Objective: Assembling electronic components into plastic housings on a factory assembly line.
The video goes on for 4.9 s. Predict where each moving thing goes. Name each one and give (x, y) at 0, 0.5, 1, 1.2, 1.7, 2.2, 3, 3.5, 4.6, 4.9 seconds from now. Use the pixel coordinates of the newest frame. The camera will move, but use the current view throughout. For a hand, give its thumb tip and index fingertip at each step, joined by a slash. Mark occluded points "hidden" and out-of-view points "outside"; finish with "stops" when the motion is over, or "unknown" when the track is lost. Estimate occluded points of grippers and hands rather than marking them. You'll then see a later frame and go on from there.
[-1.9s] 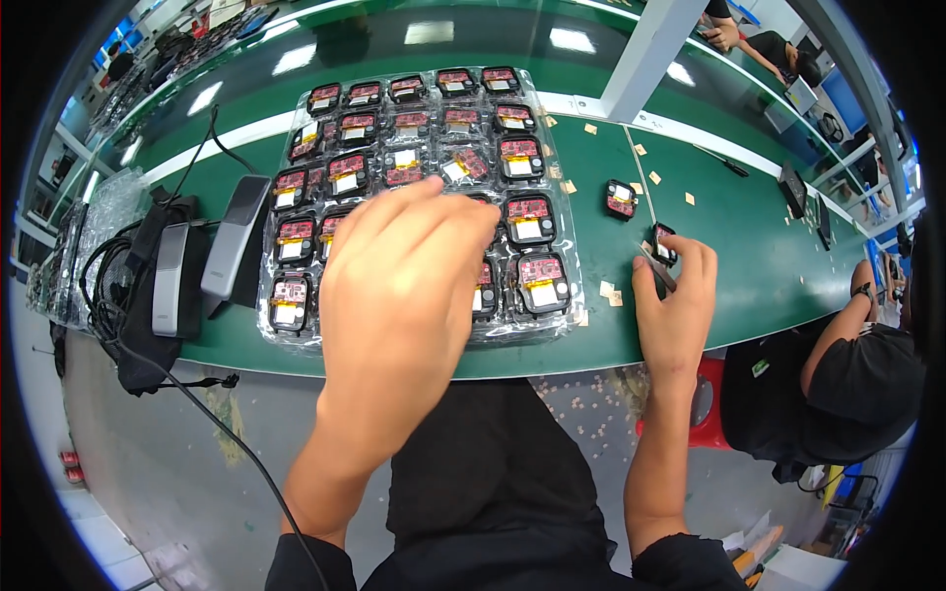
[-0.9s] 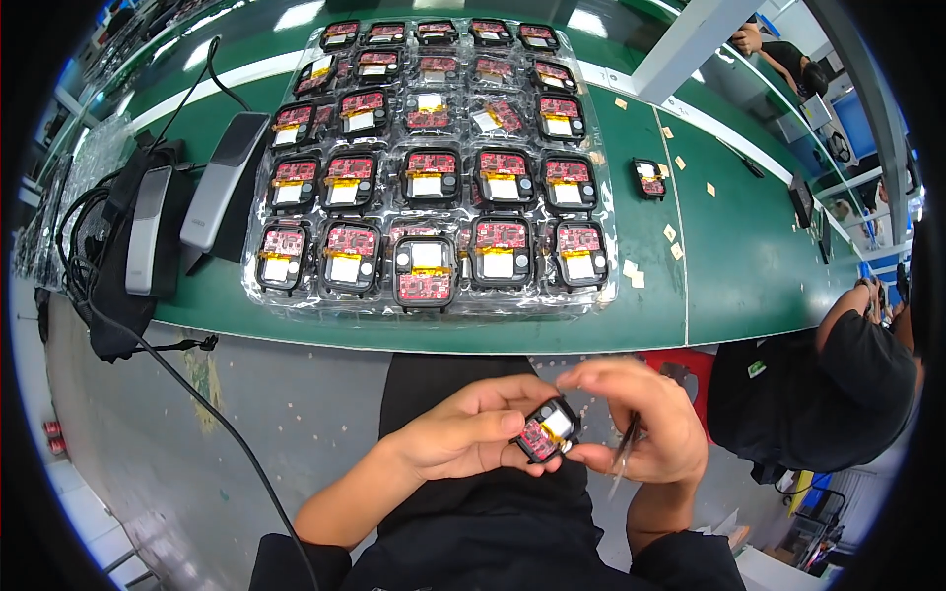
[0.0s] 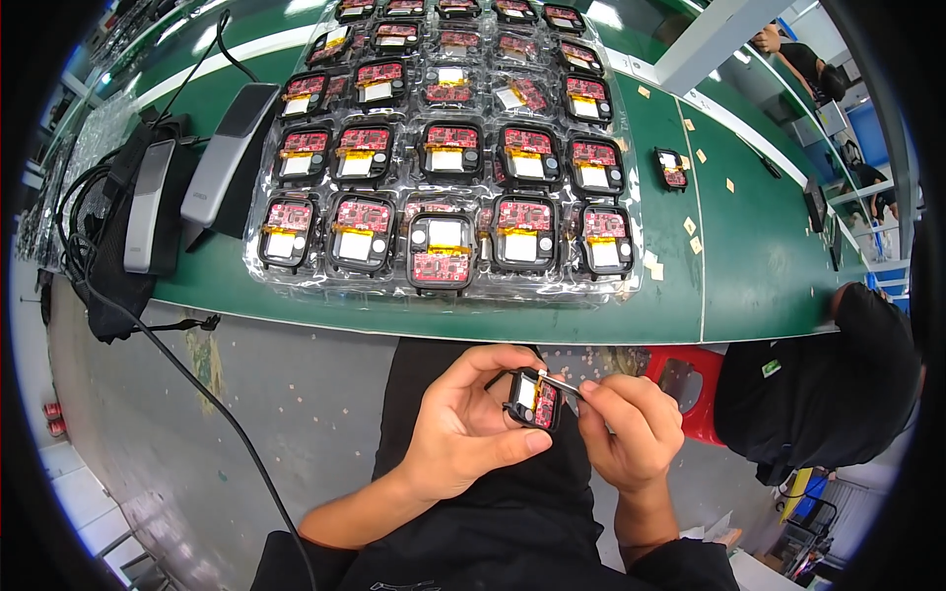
black watch housing with red circuit board: (535, 400) (532, 400) (530, 395) (530, 398) (524, 409) (511, 377) (470, 77) hidden (454, 84) (454, 84)
black watch housing with red circuit board: (671, 168) (671, 168) (671, 168) (671, 168) (671, 168) (671, 169) (664, 185) (665, 184) (641, 360) (544, 403)
metal tweezers: (566, 389) (567, 388) (565, 384) (566, 386) (565, 391) (675, 201) (679, 206) (678, 206) (694, 398) (619, 427)
left hand: (544, 444)/(524, 353) (544, 448)/(522, 356) (542, 444)/(517, 350) (537, 445)/(526, 357) (534, 450)/(519, 368) (516, 409)/(481, 331) (469, 111)/(459, 97) (458, 101)/(477, 80) (578, 446)/(583, 379) (550, 444)/(544, 355)
right hand: (581, 398)/(586, 384) (573, 399)/(581, 385) (573, 393)/(580, 379) (575, 396)/(582, 382) (582, 388)/(588, 375) (672, 212)/(679, 191) (667, 215)/(682, 197) (663, 216)/(679, 198) (632, 398)/(668, 358) (549, 447)/(586, 386)

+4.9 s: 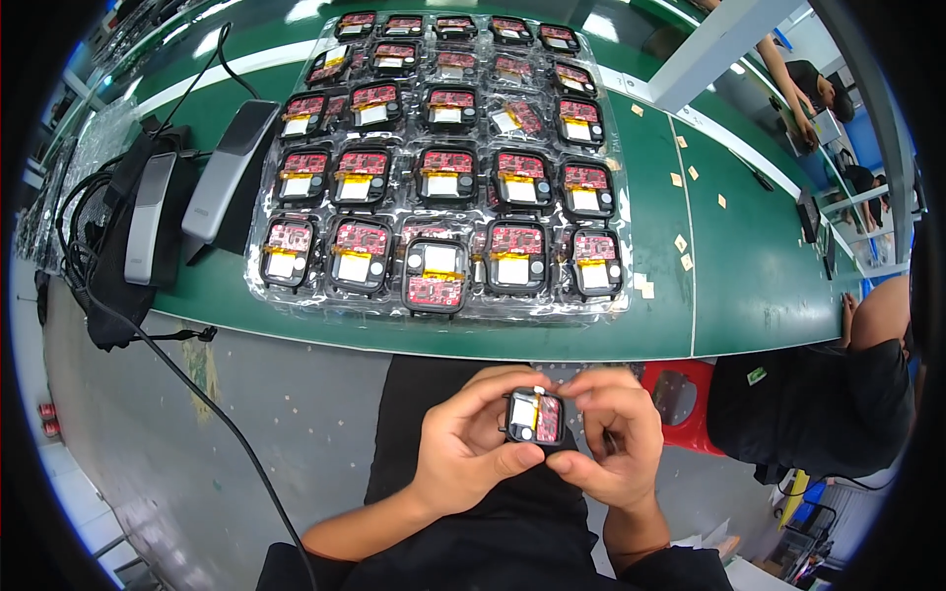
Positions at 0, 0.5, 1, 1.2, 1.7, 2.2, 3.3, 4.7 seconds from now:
black watch housing with red circuit board: (534, 418) (497, 410) (499, 416) (498, 414) (492, 412) (496, 413) (500, 411) (505, 431)
metal tweezers: (608, 440) (538, 400) (532, 401) (530, 399) (523, 396) (526, 399) (530, 401) (667, 281)
left hand: (540, 458)/(535, 372) (514, 452)/(492, 369) (515, 456)/(498, 374) (517, 452)/(501, 373) (511, 447)/(492, 370) (518, 451)/(495, 375) (526, 455)/(494, 371) (532, 483)/(490, 396)
right hand: (540, 460)/(576, 402) (548, 410)/(549, 391) (544, 413)/(544, 396) (542, 410)/(541, 394) (540, 407)/(536, 391) (539, 407)/(538, 393) (545, 415)/(541, 397) (665, 300)/(670, 283)

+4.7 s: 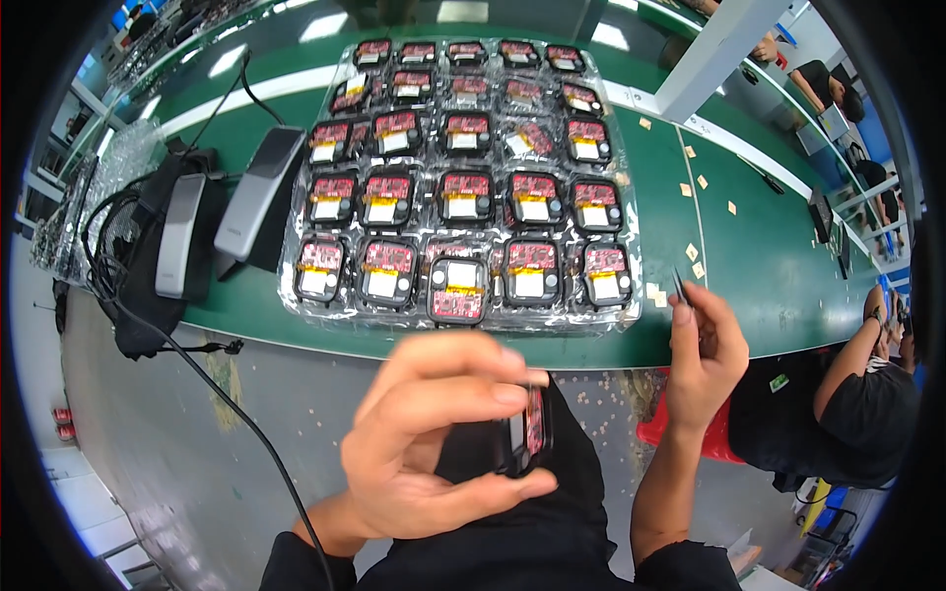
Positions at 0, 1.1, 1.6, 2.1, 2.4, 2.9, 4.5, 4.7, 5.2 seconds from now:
black watch housing with red circuit board: (526, 428) (544, 134) (529, 140) stops
metal tweezers: (681, 291) (666, 278) (730, 235) (720, 234) (743, 235) (723, 227) (733, 238) (732, 246) (739, 300)
left hand: (551, 480)/(513, 394) (522, 156)/(519, 140) (661, 463)/(676, 457) (609, 462)/(614, 446) (605, 456)/(608, 439) (605, 455)/(608, 436) (606, 447)/(609, 431) stops
right hand: (680, 309)/(684, 292) (663, 294)/(664, 277) (735, 249)/(736, 239) (723, 248)/(726, 238) (741, 248)/(745, 239) (722, 244)/(732, 232) (730, 250)/(744, 232) (724, 258)/(738, 238) (729, 287)/(746, 271)

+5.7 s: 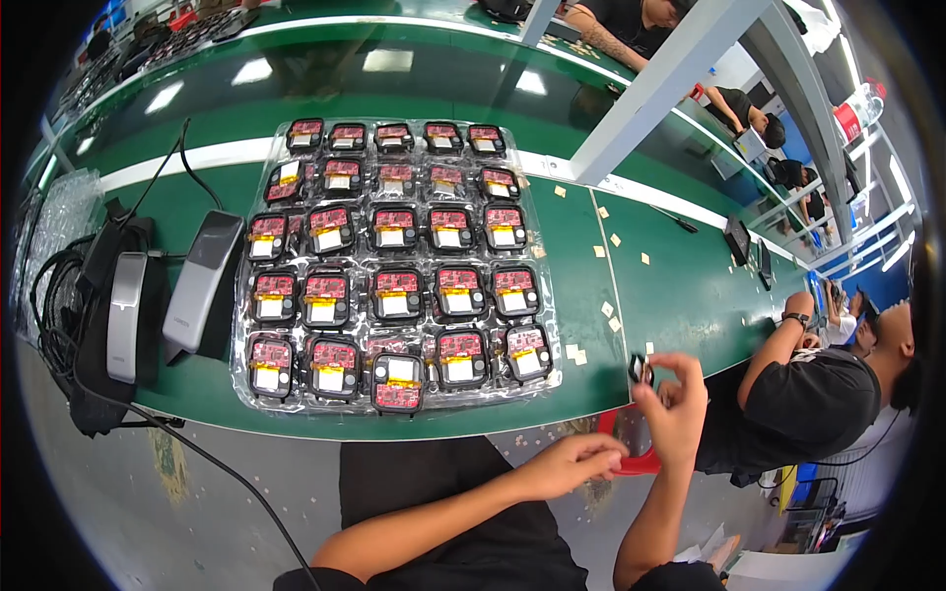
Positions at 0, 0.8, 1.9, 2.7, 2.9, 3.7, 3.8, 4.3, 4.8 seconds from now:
black watch housing with red circuit board: (640, 371) (583, 464) stops
metal tweezers: (651, 376) (629, 454) (596, 454) stops
left hand: (608, 464)/(620, 449) (568, 492)/(579, 438) (569, 489)/(578, 427) stops
right hand: (632, 386)/(658, 367) (624, 488)/(611, 428) (597, 457)/(604, 449) stops

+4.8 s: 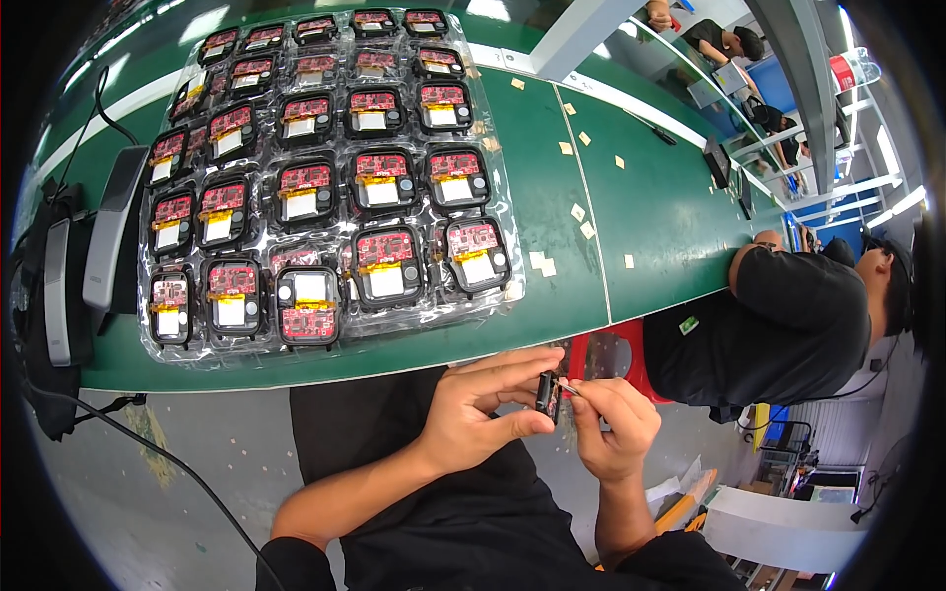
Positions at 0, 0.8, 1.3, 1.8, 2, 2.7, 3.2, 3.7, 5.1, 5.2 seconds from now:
black watch housing with red circuit board: (548, 397) (549, 396) (550, 395) (522, 449) (463, 481) (313, 67) (307, 65) stops
metal tweezers: (571, 390) (571, 389) (569, 386) (621, 357) (618, 267) (620, 226) (584, 226) (579, 261) hidden hidden
left hand: (548, 427)/(553, 357) (549, 429)/(553, 359) (547, 425)/(550, 358) (518, 494)/(524, 407) (481, 524)/(450, 417) (311, 91)/(312, 78) (289, 99)/(301, 97) (436, 136)/(491, 79) unknown
right hand: (570, 394)/(576, 386) (572, 395)/(580, 386) (569, 391)/(574, 381) (609, 351)/(614, 337) (613, 278)/(613, 265) (624, 236)/(608, 227) (590, 241)/(581, 236) (591, 264)/(580, 264) unknown

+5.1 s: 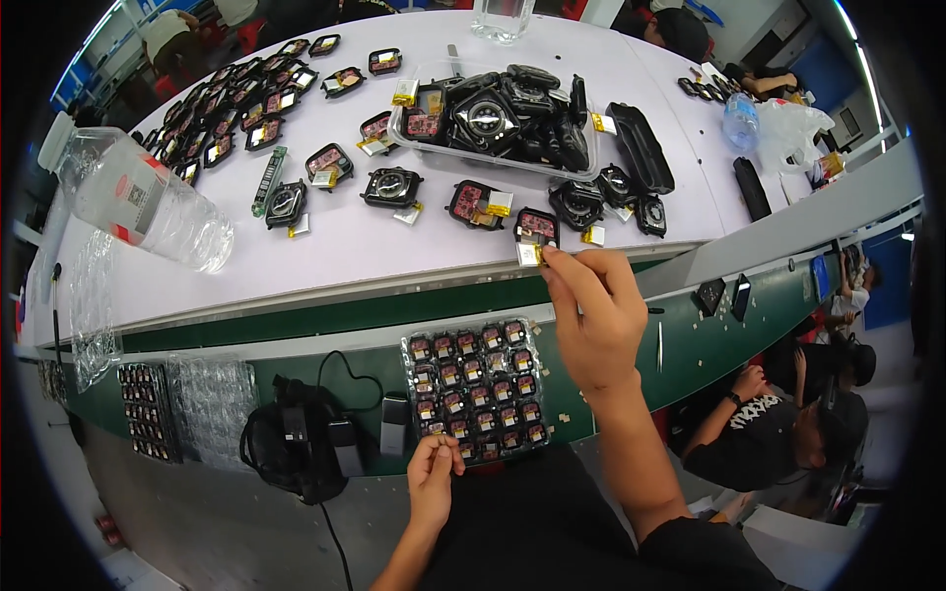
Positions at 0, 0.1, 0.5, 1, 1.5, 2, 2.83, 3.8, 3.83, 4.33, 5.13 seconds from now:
black watch housing with dangling battery: (537, 232) (544, 260) (524, 441) (528, 465) (526, 467) (531, 465) (541, 452) (545, 447) (545, 448) (531, 476) (542, 465)
metal tweezers: (440, 439) (448, 439) (431, 452) (442, 476) (447, 465) (453, 467) (465, 464) hidden hidden hidden (575, 487)
left hand: (444, 445)/(453, 442) (451, 443)/(457, 440) (454, 452)/(482, 417) (481, 473)/(493, 437) (500, 469)/(504, 442) (505, 471)/(514, 444) (497, 464)/(520, 427) (550, 466)/(540, 419) (550, 469)/(540, 422) (548, 495)/(524, 459) (549, 492)/(533, 458)
right hand: (547, 274)/(551, 250) (552, 296)/(556, 277) (529, 461)/(517, 464) (525, 480)/(512, 490) (529, 481)/(503, 494) (527, 482)/(509, 488) (524, 486)/(507, 477) (552, 445)/(550, 421) (552, 447)/(549, 422) (559, 492)/(551, 464) (578, 488)/(566, 485)

